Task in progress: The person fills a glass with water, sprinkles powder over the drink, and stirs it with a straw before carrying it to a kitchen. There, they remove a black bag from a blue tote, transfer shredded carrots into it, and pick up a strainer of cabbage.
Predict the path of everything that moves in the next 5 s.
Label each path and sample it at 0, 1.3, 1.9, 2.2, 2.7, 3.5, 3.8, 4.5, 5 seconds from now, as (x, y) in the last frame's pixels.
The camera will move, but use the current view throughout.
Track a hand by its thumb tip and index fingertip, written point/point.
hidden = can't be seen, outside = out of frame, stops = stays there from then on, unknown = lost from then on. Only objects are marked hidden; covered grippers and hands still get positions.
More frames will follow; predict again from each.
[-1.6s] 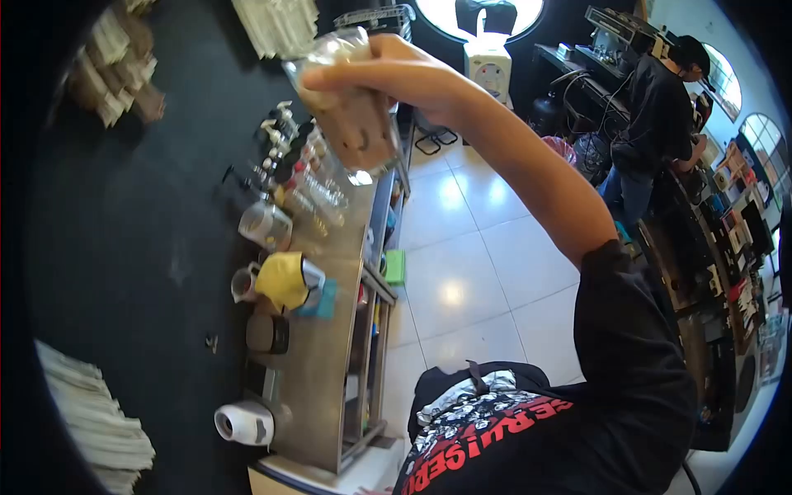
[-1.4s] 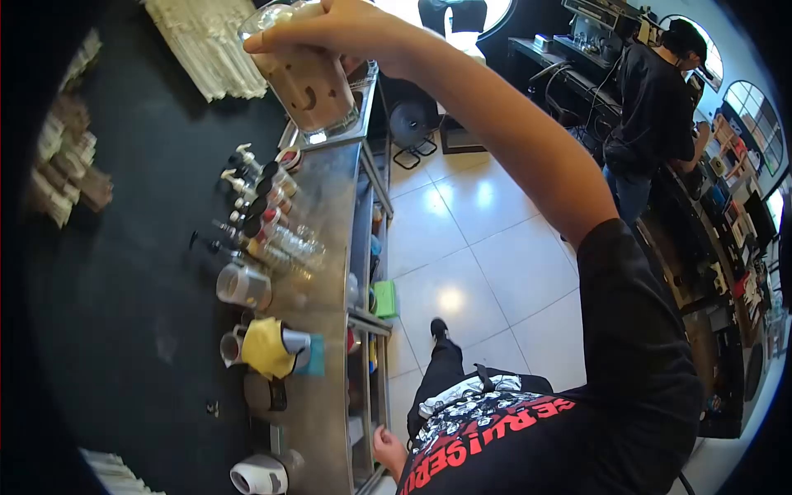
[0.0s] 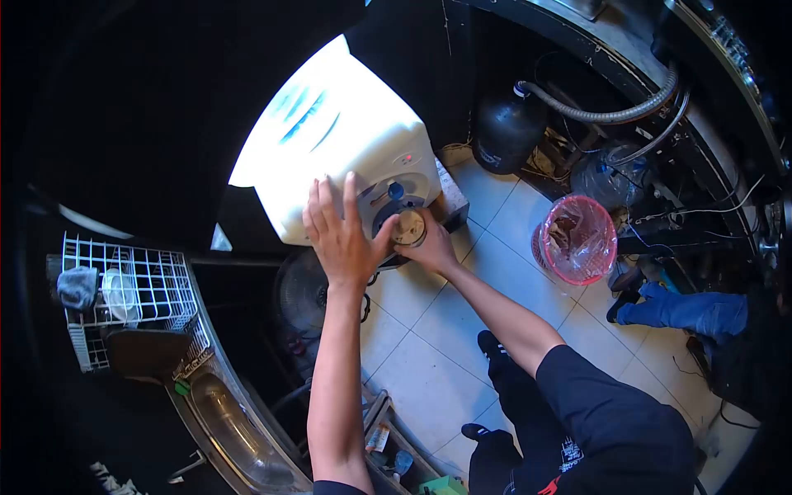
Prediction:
glass of iced chocolate drink: (407, 228) (406, 205) (407, 205) (405, 204) (409, 203) (457, 408) outside outside outside
left hand: (395, 219)/(351, 174) (396, 189)/(359, 149) (400, 186)/(361, 147) (395, 186)/(358, 147) (403, 193)/(360, 148) (457, 479)/(448, 469) outside outside outside
right hand: (399, 247)/(416, 209) (405, 218)/(419, 180) (406, 217)/(420, 180) (405, 217)/(417, 179) (405, 217)/(418, 179) (444, 466)/(420, 437) outside outside outside

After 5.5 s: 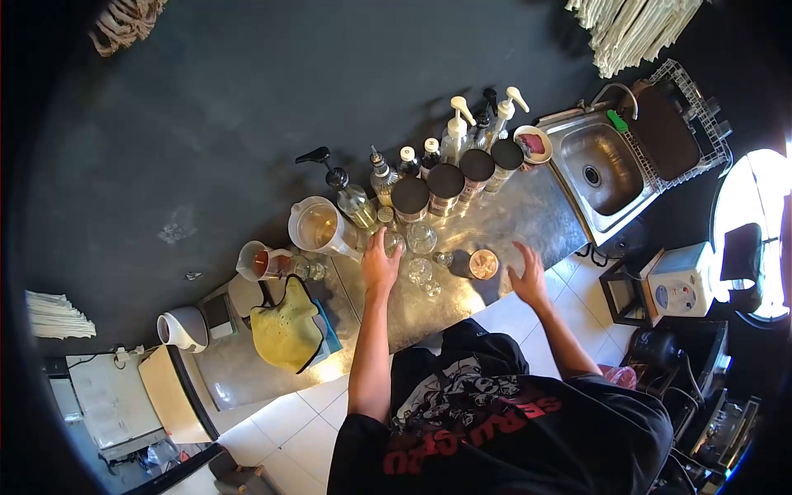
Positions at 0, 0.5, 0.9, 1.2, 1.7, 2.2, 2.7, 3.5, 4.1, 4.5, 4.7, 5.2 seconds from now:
metal powder shaker: (386, 217) hidden hidden hidden (381, 205) (503, 241) (498, 250) (498, 254) (492, 263) (492, 258) (505, 260) (520, 262)
empty clear glass: (392, 243) (393, 256) stops
left hand: (399, 244)/(382, 226) (402, 260)/(382, 238) (402, 277)/(373, 256) (406, 283)/(375, 263) (406, 306)/(378, 283) (439, 316)/(417, 289) (449, 317)/(433, 294) (453, 319)/(440, 296) (458, 317)/(444, 295) (469, 309)/(453, 285) (473, 302)/(455, 276) (485, 290)/(464, 262)
right hand: (510, 268)/(517, 242) (396, 235)/(388, 227) (384, 228)/(384, 225) (385, 229)/(385, 229) (398, 240)/(390, 222) (512, 248)/(501, 242) (495, 267)/(501, 239) (497, 268)/(508, 240) (491, 276)/(502, 249) (487, 274)/(498, 247) (499, 273)/(512, 249) (517, 272)/(518, 260)

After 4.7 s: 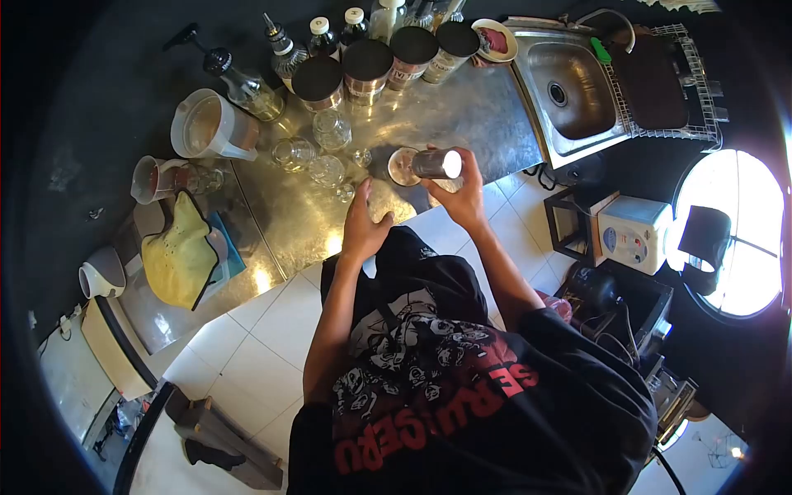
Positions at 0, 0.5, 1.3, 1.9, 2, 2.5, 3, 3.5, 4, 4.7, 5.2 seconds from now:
glass of iced chocolate drink: (403, 167) (402, 176) (399, 179) (403, 179) (404, 179) (401, 179) (314, 170) (134, 246) (214, 299) (238, 308) (250, 327)
metal powder shaker: (436, 165) (455, 173) (427, 175) (436, 172) (451, 167) (469, 164) (463, 119) (302, 92) (269, 99) hidden hidden
left hand: (391, 214)/(369, 180) (407, 201)/(382, 163) (415, 191)/(389, 155) (415, 190)/(389, 155) (419, 186)/(388, 152) (419, 183)/(392, 153) (360, 197)/(297, 126) (128, 292)/(87, 236) (231, 301)/(183, 293) (245, 311)/(203, 317) (258, 344)/(217, 347)
right hand: (425, 181)/(447, 153) (451, 182)/(453, 167) (417, 189)/(439, 161) (423, 186)/(450, 159) (441, 179)/(461, 155) (491, 169)/(468, 158) (491, 131)/(459, 112) (297, 125)/(290, 71) (281, 128)/(268, 115) (293, 114)/(295, 112) (275, 124)/(274, 122)

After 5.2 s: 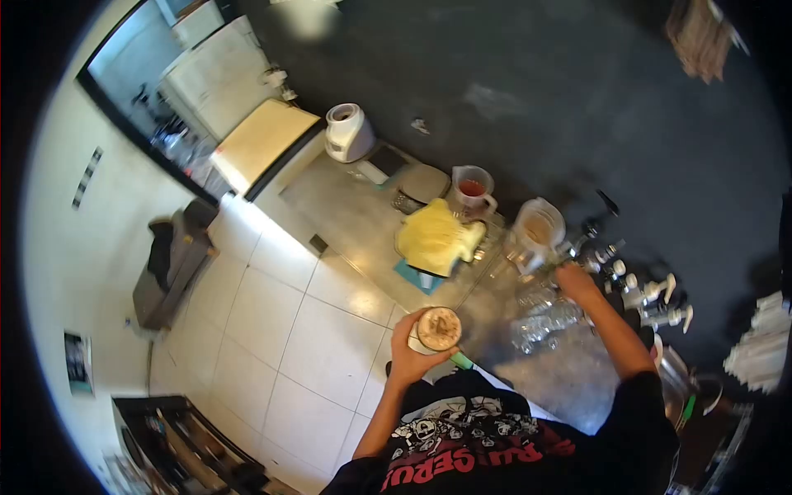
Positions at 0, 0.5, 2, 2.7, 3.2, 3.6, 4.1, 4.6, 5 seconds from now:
glass of iced chocolate drink: (437, 330) (298, 347) (188, 289) (326, 206) (332, 196) stops
left hand: (452, 347)/(424, 309) (292, 367)/(271, 333) (192, 319)/(200, 302) (221, 279)/(218, 290) (228, 273)/(229, 282) (220, 276)/(224, 278) (163, 327)/(158, 326) (155, 394)/(159, 395) (147, 434)/(150, 435)
right hand: (564, 282)/(562, 280) (309, 367)/(304, 326) (180, 298)/(190, 280) (312, 208)/(333, 203) (319, 199)/(342, 193) (303, 236)/(311, 231) (160, 309)/(163, 321) (155, 383)/(158, 391) (142, 397)/(143, 396)

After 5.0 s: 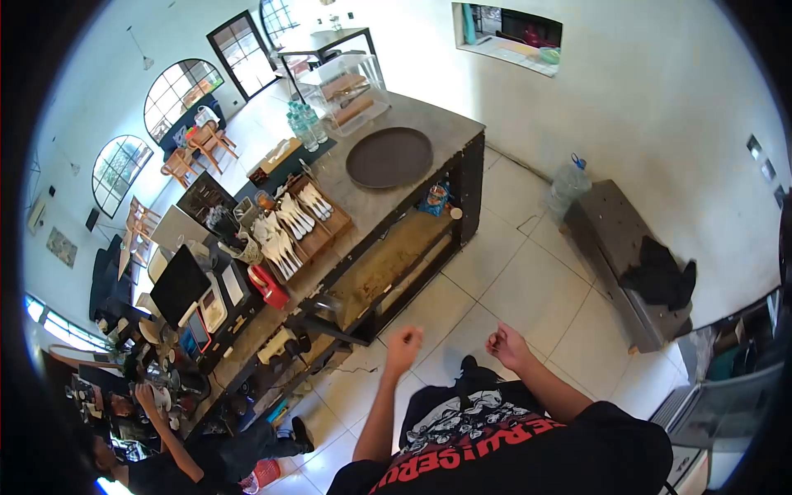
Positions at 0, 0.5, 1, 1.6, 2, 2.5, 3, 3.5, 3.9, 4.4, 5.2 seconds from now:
black straw: hidden hidden (213, 197) (466, 243) (579, 438) outside hidden hidden hidden hidden hidden
clear plastic straw wrapper: hidden hidden (213, 198) (466, 243) (579, 438) outside outside hidden hidden hidden outside
left hand: (418, 329)/(417, 339) (238, 210)/(234, 214) (216, 195)/(213, 199) (472, 189)/(468, 207) (623, 401)/(597, 408) outside outside unknown
right hand: (500, 322)/(502, 336) (428, 239)/(425, 247) (413, 219)/(409, 222) (472, 259)/(456, 262) (571, 437)/(561, 430) outside unknown

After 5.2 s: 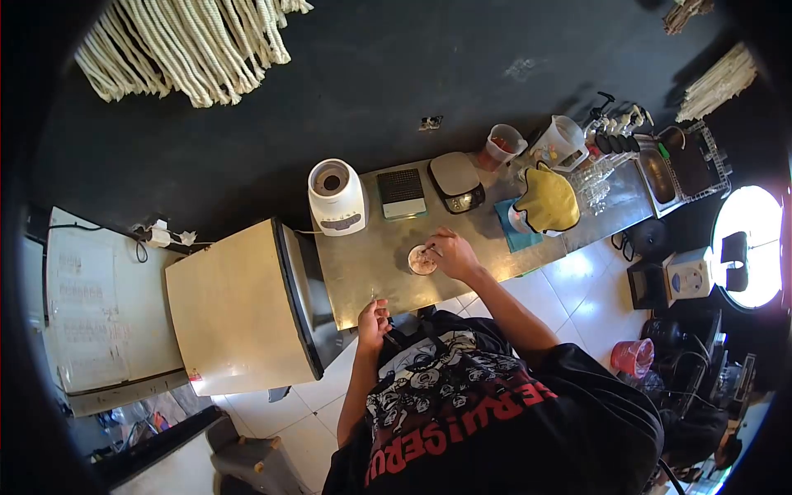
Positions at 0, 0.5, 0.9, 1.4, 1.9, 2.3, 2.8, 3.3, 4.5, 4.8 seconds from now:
glass of iced chocolate drink: (422, 260) (422, 260) (421, 262) (357, 286) (173, 437) (162, 458) (129, 446) (90, 421) (67, 333) (73, 367)
black straw: (431, 249) (427, 245) (424, 245) (340, 250) (135, 419) (143, 449) (118, 440) (81, 413) (61, 326) (67, 362)
clear plastic straw wrapper: (391, 324) (393, 338) (397, 356) hidden hidden hidden hidden hidden hidden hidden
left hand: (373, 300)/(384, 302) (369, 301)/(379, 301) (366, 324)/(378, 323) (379, 392)/(389, 388) (294, 465)/(308, 474) (219, 467)/(233, 474) (163, 455)/(165, 451) (123, 434)/(129, 442) (98, 348)/(101, 349) (103, 394)/(105, 396)
right hand: (429, 250)/(430, 244) (431, 266)/(435, 231) (416, 277)/(424, 243) (356, 324)/(336, 268) (186, 465)/(151, 425) (173, 475)/(145, 453) (135, 456)/(118, 440) (93, 431)/(84, 415) (67, 344)/(63, 328) (74, 376)/(68, 365)

